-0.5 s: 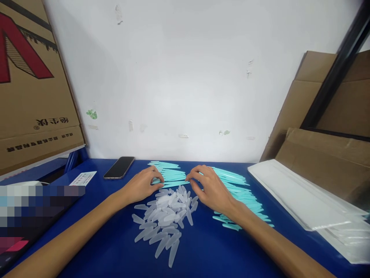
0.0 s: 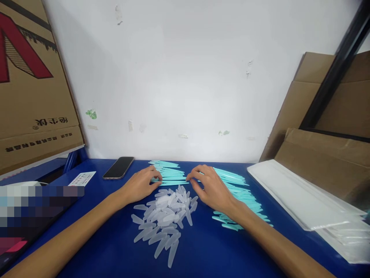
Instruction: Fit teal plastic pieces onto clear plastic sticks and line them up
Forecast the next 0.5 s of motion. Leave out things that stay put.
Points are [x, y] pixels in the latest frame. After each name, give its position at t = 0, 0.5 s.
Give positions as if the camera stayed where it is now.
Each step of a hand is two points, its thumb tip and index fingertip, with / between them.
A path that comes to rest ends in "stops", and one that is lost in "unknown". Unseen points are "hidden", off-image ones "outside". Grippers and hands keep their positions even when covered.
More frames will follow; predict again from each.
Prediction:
teal plastic stick with clear cap: [174, 183] [166, 184]
left hand: [163, 181]/[162, 182] [166, 159]/[168, 161]
right hand: [194, 181]/[187, 181] [180, 183]/[177, 176]

